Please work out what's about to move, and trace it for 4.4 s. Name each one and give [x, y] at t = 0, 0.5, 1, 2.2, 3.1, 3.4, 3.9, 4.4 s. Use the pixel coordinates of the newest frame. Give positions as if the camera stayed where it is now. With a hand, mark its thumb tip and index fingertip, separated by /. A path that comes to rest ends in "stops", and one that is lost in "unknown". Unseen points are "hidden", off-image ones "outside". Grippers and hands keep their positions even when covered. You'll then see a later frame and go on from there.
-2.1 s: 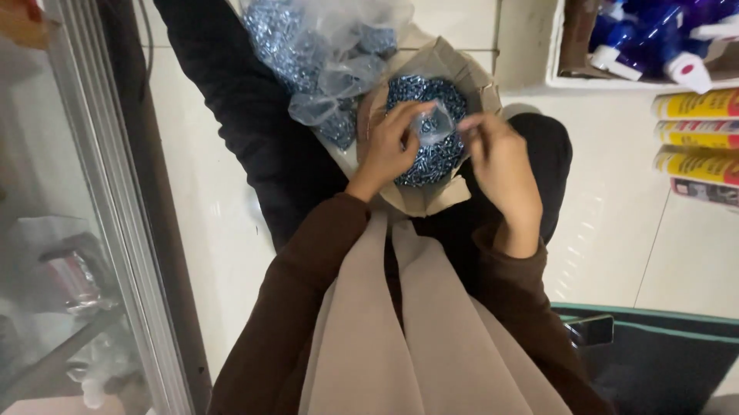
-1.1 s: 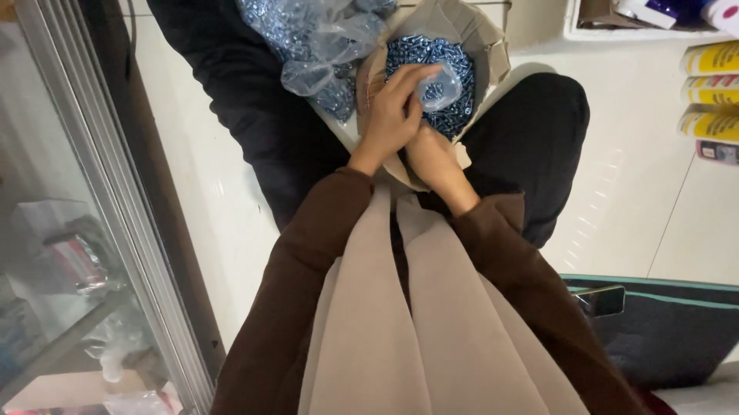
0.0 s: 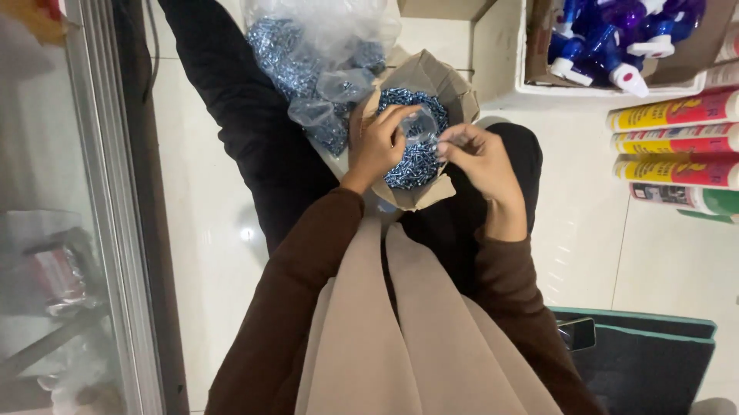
handful of bluish metal screws: [442, 148] [443, 128] [441, 118] hidden hidden hidden hidden hidden
right hand: [436, 149]/[437, 139] [440, 131]/[442, 116] [440, 119]/[441, 109] [396, 186]/[402, 184] [438, 124]/[438, 115] [434, 128]/[433, 115] [437, 123]/[432, 109] [441, 120]/[441, 112]

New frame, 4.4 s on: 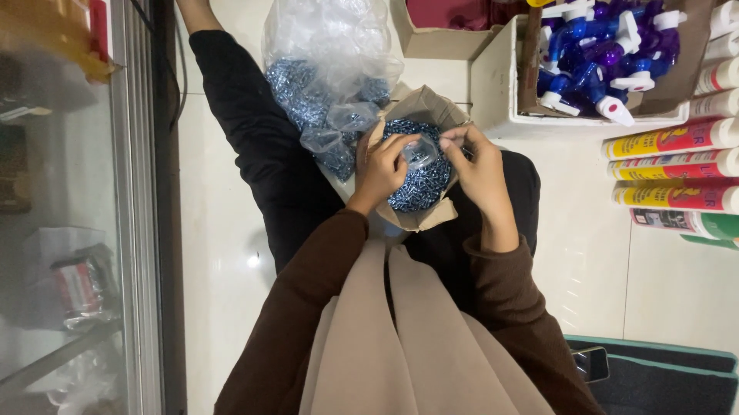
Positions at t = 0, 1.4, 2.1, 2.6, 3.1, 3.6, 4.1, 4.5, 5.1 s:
handful of bluish metal screws: hidden hidden hidden hidden hidden hidden [418, 192] [429, 191] [441, 160]
left hand: [403, 157]/[423, 137] [401, 156]/[421, 137] [402, 154]/[424, 131] [415, 155]/[419, 151] [421, 140]/[433, 139] [430, 141]/[437, 136] [406, 147]/[414, 134] [411, 147]/[422, 140] [409, 144]/[420, 131]
right hand: [444, 142]/[443, 136] [438, 137]/[430, 113] [396, 204]/[397, 191] [392, 208]/[394, 206] [394, 198]/[388, 202] [392, 202]/[391, 201] [422, 180]/[412, 182] [429, 179]/[415, 172] [439, 145]/[430, 133]

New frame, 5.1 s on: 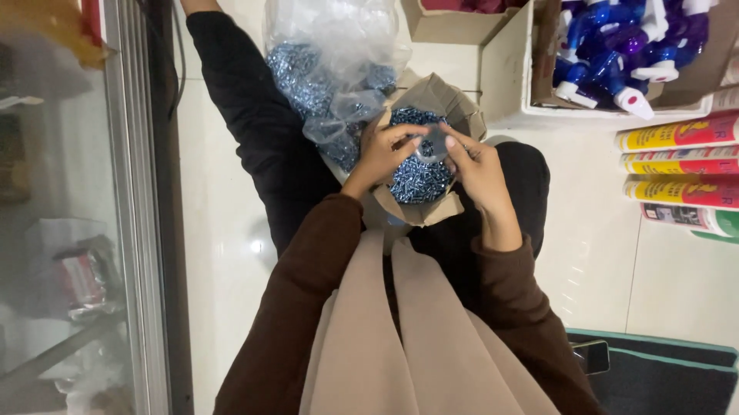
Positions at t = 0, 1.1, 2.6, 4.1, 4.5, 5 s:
handful of bluish metal screws: [451, 156] [462, 148] [464, 133] [455, 137] [457, 132] [458, 130]
right hand: [450, 140]/[441, 127] [466, 130]/[456, 134] [460, 127]/[451, 120] [460, 134]/[455, 108] [453, 133]/[448, 115] [457, 131]/[448, 113]

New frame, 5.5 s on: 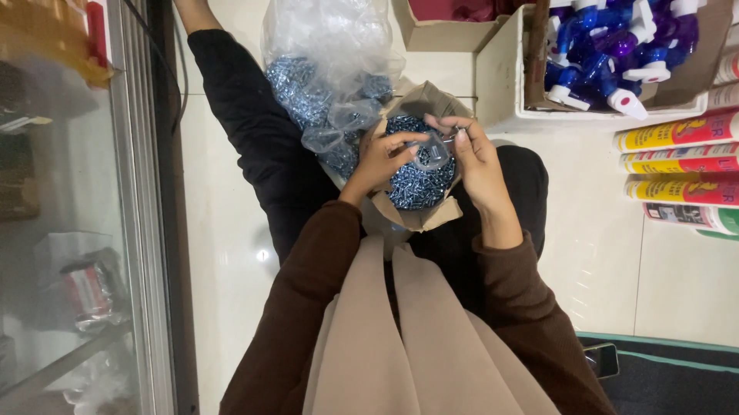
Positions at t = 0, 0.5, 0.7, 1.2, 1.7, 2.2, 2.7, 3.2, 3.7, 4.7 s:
right hand: [459, 129]/[440, 119] [455, 135]/[436, 125] [454, 135]/[437, 126] [449, 139]/[431, 123] [463, 137]/[430, 123] [413, 193]/[406, 182] [408, 190]/[402, 179] [412, 193]/[400, 183] [399, 205]/[403, 198] [466, 160]/[458, 152]

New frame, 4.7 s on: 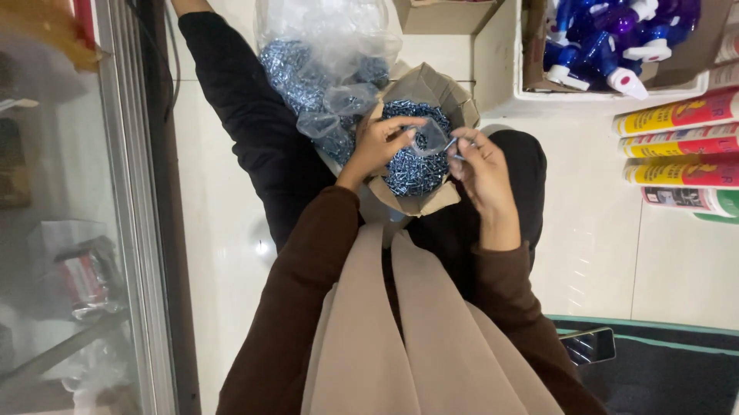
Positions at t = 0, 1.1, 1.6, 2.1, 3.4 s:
right hand: [462, 142]/[454, 134] [459, 127]/[446, 112] [456, 134]/[446, 114] [469, 129]/[460, 114] [446, 127]/[432, 108]

